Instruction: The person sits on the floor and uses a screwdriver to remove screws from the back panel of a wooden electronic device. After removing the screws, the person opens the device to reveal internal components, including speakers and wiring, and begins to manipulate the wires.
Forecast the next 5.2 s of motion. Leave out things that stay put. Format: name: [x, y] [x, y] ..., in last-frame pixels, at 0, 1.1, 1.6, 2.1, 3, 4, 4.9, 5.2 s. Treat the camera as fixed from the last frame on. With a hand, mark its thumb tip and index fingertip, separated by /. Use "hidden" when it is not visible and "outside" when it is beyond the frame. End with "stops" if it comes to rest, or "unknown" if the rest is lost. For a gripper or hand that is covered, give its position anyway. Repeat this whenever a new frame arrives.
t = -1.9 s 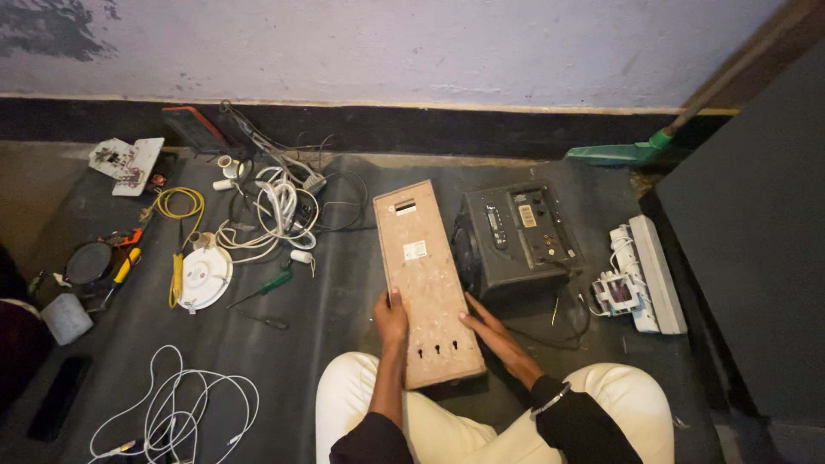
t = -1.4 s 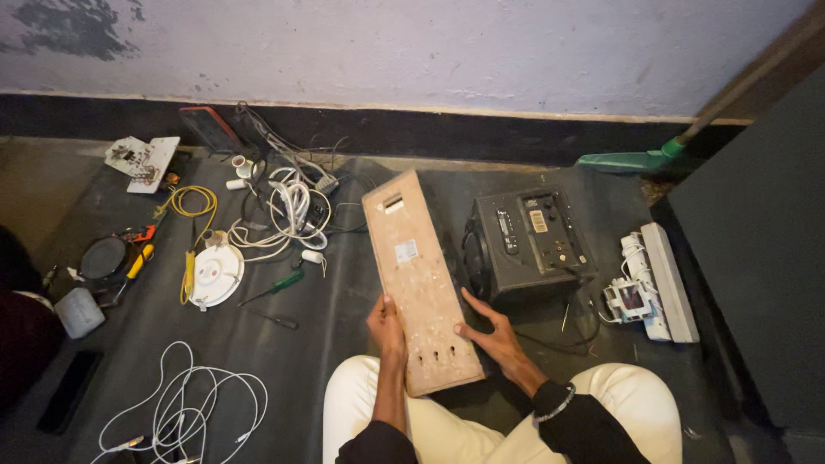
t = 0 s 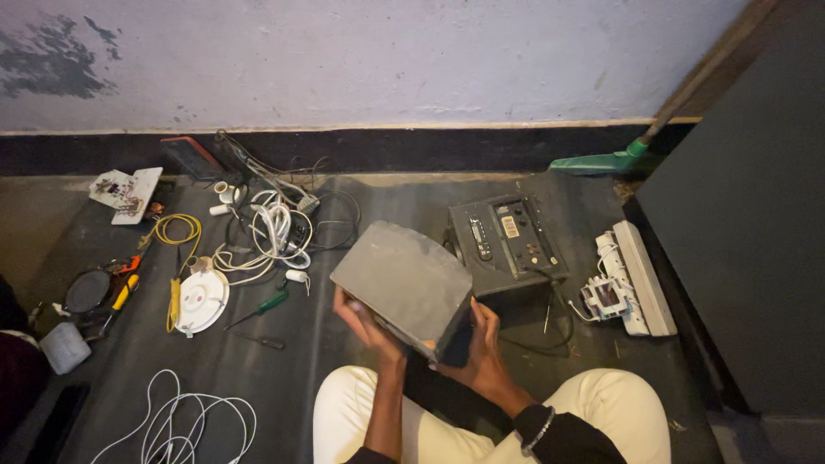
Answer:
tall speaker with wooden back panel: [406, 294] [402, 289] [400, 286] [418, 282] [437, 281] [464, 286] stops
black amplifier box with control panel: [505, 247] [503, 239] [474, 190] [502, 168] stops
green-handled screwdriver: [548, 313] [548, 313] [548, 313] [548, 313] [548, 313] [548, 313] [553, 291] [549, 289]
left hand: [351, 306]/[347, 278] [445, 327]/[409, 313] [450, 319]/[418, 311] [466, 314]/[432, 300] [401, 323]/[400, 318] [427, 313]/[425, 306] [503, 334]/[422, 302] [500, 332]/[423, 303]
right hand: [433, 368]/[477, 296] [474, 280]/[483, 286] [477, 226]/[492, 239] [465, 356]/[479, 292] [475, 346]/[506, 285] [504, 299]/[504, 277] [533, 309]/[540, 300] [539, 317]/[539, 309]

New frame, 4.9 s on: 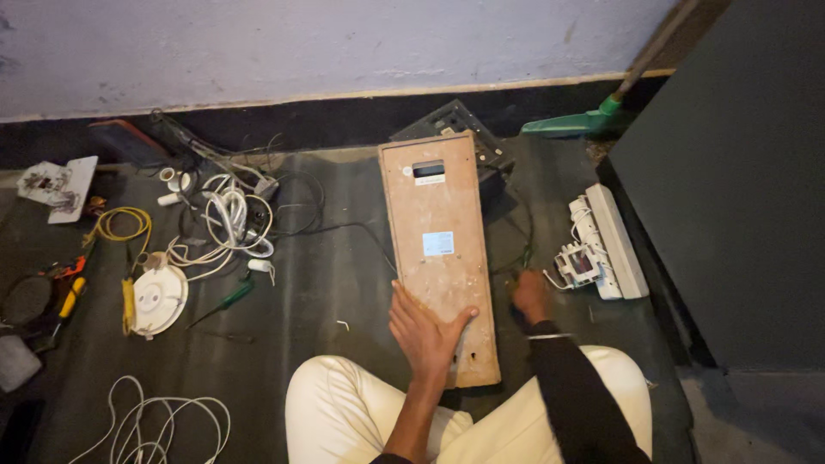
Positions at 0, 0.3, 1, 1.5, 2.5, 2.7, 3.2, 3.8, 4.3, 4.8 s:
green-handled screwdriver: [526, 262] [521, 260] [516, 255] [531, 293] [514, 286] [510, 283] [513, 280] [514, 290] stops
left hand: [477, 308]/[392, 283] [475, 307]/[393, 283] [474, 306]/[410, 272] [473, 289]/[451, 265] [475, 286]/[466, 264] [474, 285]/[465, 264] [473, 291]/[467, 267] [476, 298]/[426, 242] [474, 296]/[400, 251] [474, 303]/[402, 251]
right hand: [506, 281]/[513, 271] [512, 288]/[512, 281] [508, 284]/[504, 267] [496, 277]/[502, 270] [495, 275]/[502, 271] [495, 275]/[499, 270] stops

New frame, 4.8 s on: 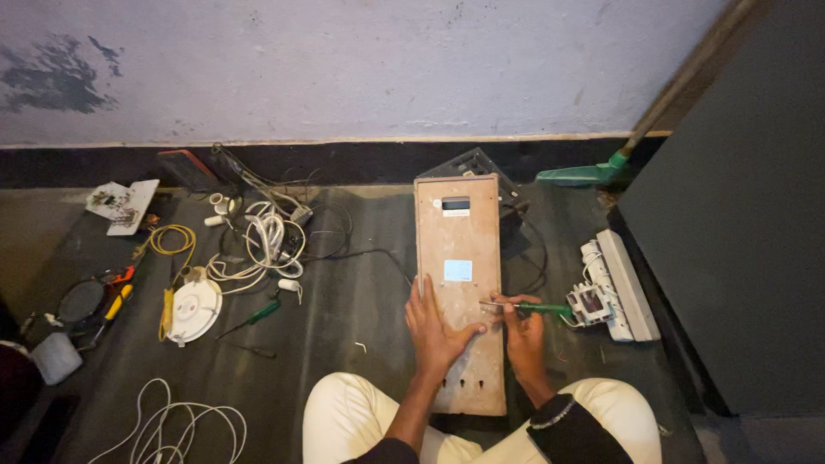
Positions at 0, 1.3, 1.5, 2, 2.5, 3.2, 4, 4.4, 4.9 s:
tall speaker with wooden back panel: [460, 293] [465, 301] [473, 306] stops
green-handled screwdriver: [528, 307] [512, 327] [520, 333] [531, 326] [461, 319] [482, 326] [482, 320] [485, 315] [485, 310]
left hand: [488, 329]/[424, 275] [434, 328]/[421, 306] [436, 332]/[427, 310] [444, 331]/[426, 307] [459, 334]/[459, 320] [474, 338]/[475, 323] [475, 331]/[474, 323] [477, 328]/[481, 323] [477, 330]/[486, 334]
right hand: [508, 304]/[510, 299] [493, 327]/[494, 322] [500, 328]/[502, 321] [507, 322]/[507, 317] [472, 341]/[464, 330] [482, 332]/[476, 318] [486, 326]/[475, 314] [486, 325]/[475, 313] [483, 316]/[480, 298]

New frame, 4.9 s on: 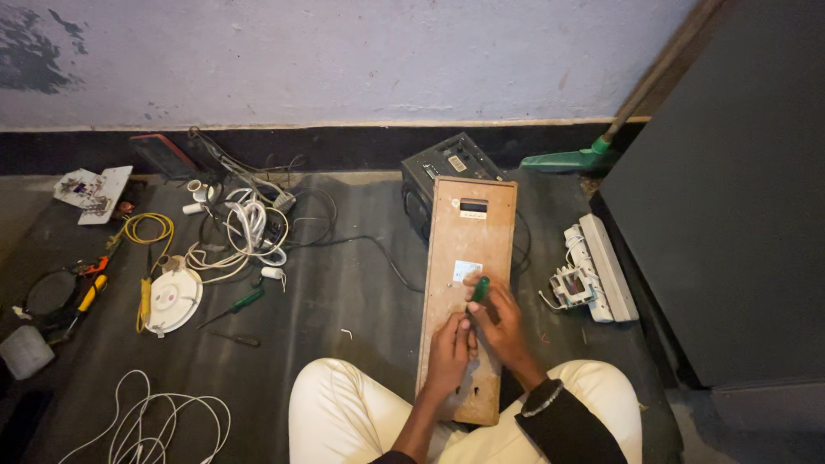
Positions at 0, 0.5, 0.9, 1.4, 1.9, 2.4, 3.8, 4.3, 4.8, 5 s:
green-handled screwdriver: [476, 299] [470, 286] [481, 269] [472, 312] [475, 313] [473, 318] [476, 312] [480, 317] [534, 299] [525, 302]
left hand: [468, 320]/[477, 323] [464, 320]/[470, 319] [453, 329]/[465, 326] [446, 318]/[445, 317] [444, 318]/[438, 314] [453, 319]/[450, 320] [441, 315]/[444, 312] [453, 319]/[453, 320] [485, 335]/[467, 310] [507, 330]/[490, 302]
right hand: [474, 306]/[471, 287] [466, 292]/[467, 293] [483, 273]/[473, 275] [479, 317]/[492, 294] [485, 316]/[498, 301] [478, 326]/[487, 312] [482, 319]/[500, 304] [480, 323]/[496, 303] [531, 300]/[545, 282] [526, 305]/[546, 287]

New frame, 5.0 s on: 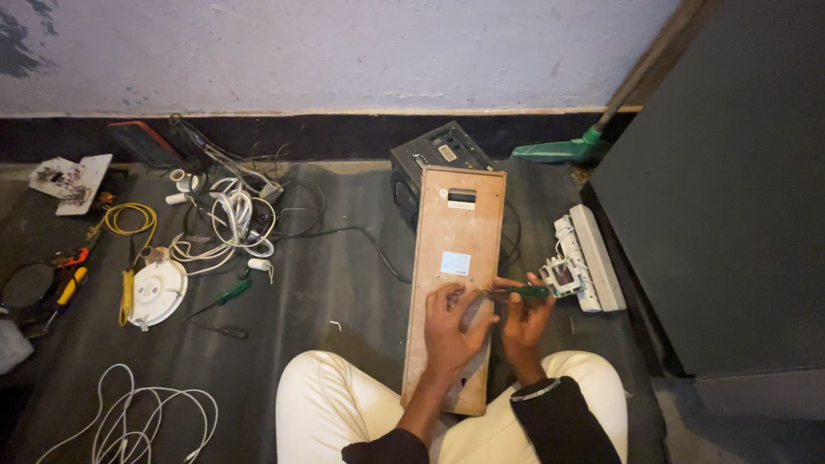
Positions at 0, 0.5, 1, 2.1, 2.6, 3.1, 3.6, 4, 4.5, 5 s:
right hand: [513, 294]/[533, 276] [517, 296]/[535, 281] [504, 295]/[527, 280] [501, 313]/[501, 301] [509, 301]/[525, 294] [526, 296]/[544, 292] [509, 308]/[534, 299] [498, 316]/[513, 312] [504, 308]/[519, 304] [500, 307]/[511, 300]

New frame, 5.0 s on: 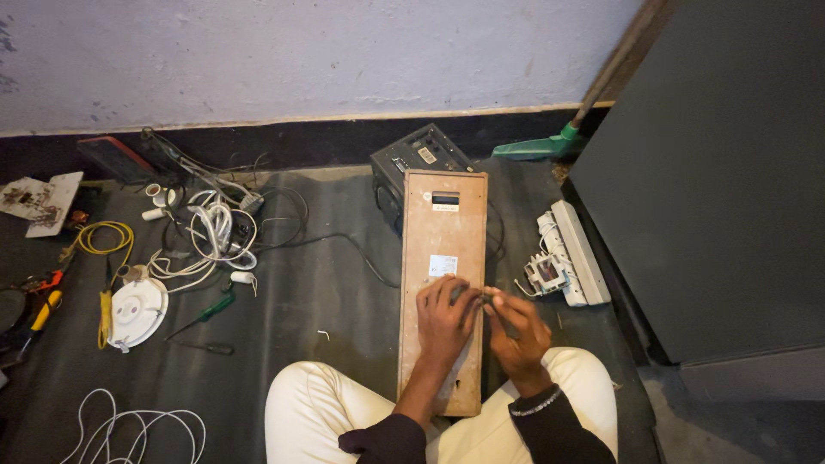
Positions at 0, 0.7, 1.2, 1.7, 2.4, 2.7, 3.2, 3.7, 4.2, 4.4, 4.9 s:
right hand: [486, 305]/[496, 297] [478, 312]/[486, 302] [496, 302]/[505, 295] [505, 302]/[520, 296] [499, 306]/[514, 302] [497, 302]/[509, 298] [500, 302]/[518, 303] [497, 307]/[510, 302] [496, 310]/[512, 304] [497, 303]/[520, 304] [497, 302]/[515, 302]

